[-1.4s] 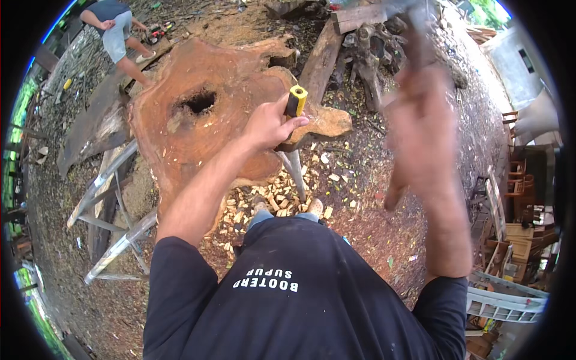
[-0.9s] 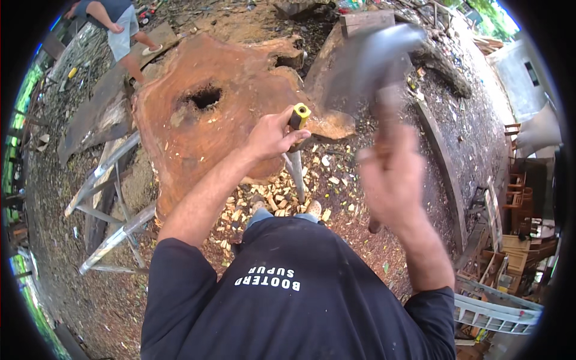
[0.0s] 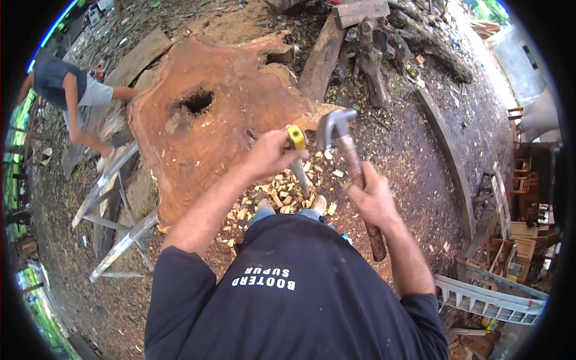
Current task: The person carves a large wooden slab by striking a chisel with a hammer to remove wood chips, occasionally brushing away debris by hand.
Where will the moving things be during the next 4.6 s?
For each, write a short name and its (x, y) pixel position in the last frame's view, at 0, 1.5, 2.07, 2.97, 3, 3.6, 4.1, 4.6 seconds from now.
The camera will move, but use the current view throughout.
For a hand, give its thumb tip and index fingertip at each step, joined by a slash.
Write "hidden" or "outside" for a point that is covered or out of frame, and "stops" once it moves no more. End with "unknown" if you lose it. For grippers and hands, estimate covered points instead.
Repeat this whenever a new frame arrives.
chisel with yellow and black handle: (294, 140) (292, 97) (296, 100) (301, 103) (303, 104) (292, 91) (299, 93) (302, 89)
claw hammer with wooden handle: (356, 171) (366, 90) (378, 73) (363, 98) (346, 125) (393, 148) (397, 159) (483, 107)
left hand: (303, 153)/(301, 140) (309, 107)/(289, 99) (312, 111)/(295, 99) (314, 116)/(300, 104) (315, 116)/(302, 104) (307, 99)/(292, 93) (313, 101)/(297, 91) (315, 98)/(297, 86)
right hand: (349, 183)/(355, 177) (366, 100)/(371, 94) (376, 90)/(383, 85) (361, 121)/(369, 109) (347, 135)/(355, 125) (381, 154)/(384, 150) (387, 163)/(389, 159) (472, 52)/(467, 39)

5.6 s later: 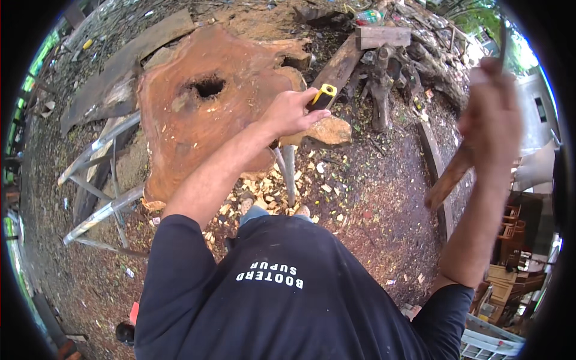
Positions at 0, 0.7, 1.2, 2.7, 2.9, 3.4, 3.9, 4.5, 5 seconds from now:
chisel with yellow and black handle: (320, 102) (328, 102) (320, 101) (302, 110) (307, 179) (308, 100) (289, 127) (265, 162) (256, 144)
claw hammer with wooden handle: (481, 126) (504, 140) (488, 130) (364, 144) (372, 169) (377, 196) (376, 208) (352, 169) (330, 235)
left hand: (331, 113)/(319, 99) (337, 113)/(325, 101) (329, 113)/(320, 98) (314, 118)/(300, 112) (303, 178)/(314, 164) (323, 108)/(320, 97) (328, 116)/(326, 104) (283, 168)/(280, 154) (272, 156)/(271, 142)
right hand: (465, 73)/(465, 70) (519, 81)/(512, 67) (477, 81)/(481, 66) (360, 152)/(369, 147) (365, 177)/(368, 173) (370, 199)/(371, 195) (369, 208)/(371, 204) (350, 175)/(340, 167) (329, 214)/(326, 220)

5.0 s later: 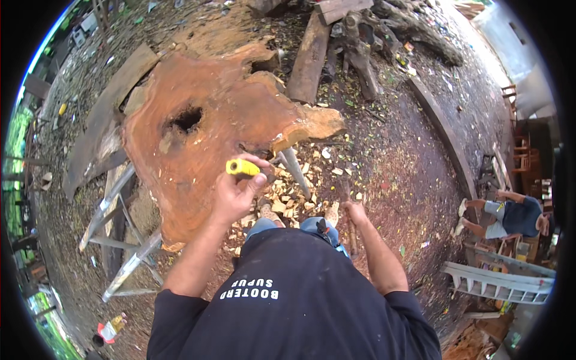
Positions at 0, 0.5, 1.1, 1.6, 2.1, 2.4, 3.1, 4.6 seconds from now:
chisel with yellow and black handle: (246, 168) (308, 86) (317, 98) (321, 104) (325, 110) (329, 139) (328, 89) (333, 91)
claw hammer with wooden handle: (350, 220) (376, 219) (407, 174) (374, 126) (370, 133) (415, 116) (438, 160) (444, 69)
left hand: (265, 174)/(260, 160) (322, 88)/(321, 82) (334, 103)/(330, 101) (348, 101)/(337, 103) (343, 108)/(336, 112) (345, 144)/(338, 141) (345, 86)/(341, 88) (350, 91)/(344, 91)
right hand: (343, 201)/(342, 207) (369, 206)/(368, 208) (400, 179)/(398, 174) (382, 140)/(386, 129) (375, 141)/(381, 134) (403, 129)/(409, 127) (427, 166)/(428, 161) (418, 72)/(422, 68)

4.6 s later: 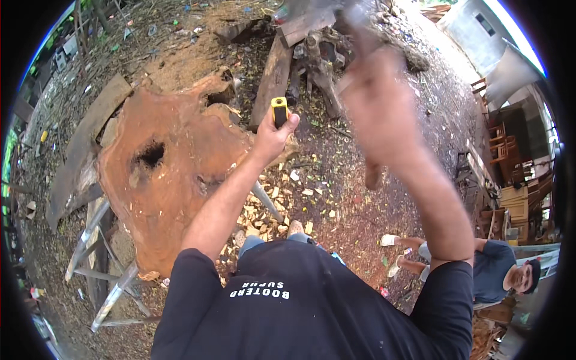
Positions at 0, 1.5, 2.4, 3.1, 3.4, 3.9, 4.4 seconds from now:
chisel with yellow and black handle: (280, 116) (269, 117) (271, 116) (318, 200) (289, 177) (206, 142) (206, 248)
claw hammer with wooden handle: (371, 72) (308, 130) (312, 129) (343, 170) (347, 207) (336, 234) (324, 244)
left hand: (296, 114)/(291, 114) (285, 112)/(281, 111) (287, 118)/(281, 116) (325, 200)/(320, 189) (302, 179)/(296, 175) (229, 146)/(220, 146) (241, 243)/(227, 209)
right hand: (342, 82)/(349, 77) (316, 132)/(326, 122) (318, 128)/(329, 118) (335, 177)/(339, 174) (340, 211)/(341, 209) (328, 234)/(332, 233) (317, 243)/(320, 241)

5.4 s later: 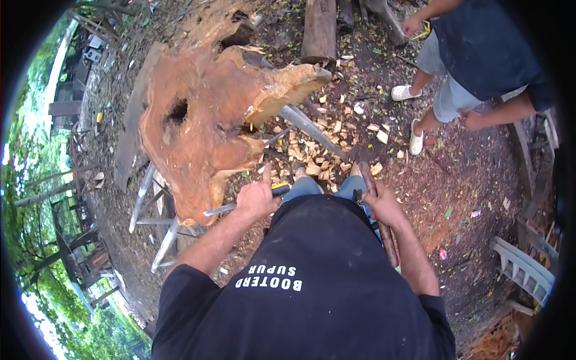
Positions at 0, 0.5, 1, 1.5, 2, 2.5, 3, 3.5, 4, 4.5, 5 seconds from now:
chisel with yellow and black handle: (236, 205) (198, 89) (209, 87) (208, 89) (216, 85) (223, 87) (221, 87) (226, 83) (228, 84) stops
claw hammer with wooden handle: (373, 196) (376, 188) (375, 188) (372, 174) (345, 148) (235, 68) (204, 60) (189, 38) (195, 33) (207, 40) (226, 64)
left hand: (278, 196)/(265, 164) (201, 77)/(206, 74) (222, 68)/(218, 76) (218, 69)/(220, 77) (230, 68)/(231, 79) (237, 72)/(239, 81) (236, 69)/(235, 76) (239, 66)/(241, 76) (242, 69)/(242, 79) (243, 69)/(244, 78) (247, 70)/(248, 79)
right hand: (365, 193)/(370, 193) (365, 185)/(369, 183) (364, 187)/(367, 186) (360, 178)/(367, 174) (333, 161)/(347, 154) (238, 102)/(248, 81) (204, 101)/(217, 81) (189, 89)/(204, 67) (198, 84)/(208, 63) (207, 91)/(223, 72) (231, 102)/(243, 78)

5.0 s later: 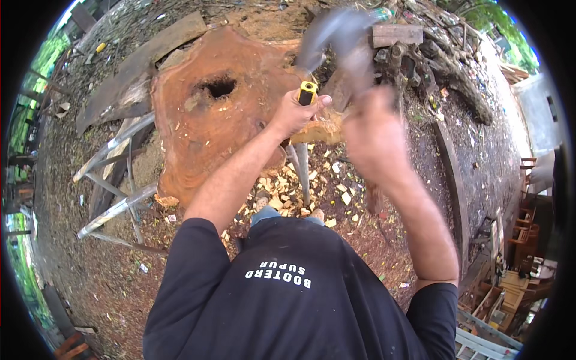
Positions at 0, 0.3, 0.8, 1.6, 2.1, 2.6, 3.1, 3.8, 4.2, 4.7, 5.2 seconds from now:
chisel with yellow and black handle: (305, 98) (302, 99) (300, 100) (303, 99) (297, 104) (339, 194) (291, 109) (304, 91) (304, 73) (313, 74) (313, 77)
claw hammer with wooden handle: (364, 94) (380, 75) (375, 80) (346, 123) (367, 158) (355, 154) (364, 173) (382, 204) (407, 159) (362, 92) (358, 94)
left hand: (329, 98)/(319, 103) (325, 98)/(317, 104) (322, 98)/(316, 104) (319, 99)/(316, 103) (315, 100)/(308, 106) (353, 190)/(348, 190) (296, 71)/(292, 82) (320, 66)/(316, 71) (326, 68)/(321, 77) (328, 69)/(327, 78) (331, 69)/(329, 78)
right hand: (350, 119)/(362, 110) (370, 83)/(379, 82) (363, 92)/(374, 89) (340, 126)/(353, 119) (362, 161)/(368, 158) (352, 159)/(360, 152) (361, 176)/(363, 171) (376, 205)/(378, 204) (397, 163)/(399, 159) (359, 90)/(367, 85) (359, 93)/(368, 86)

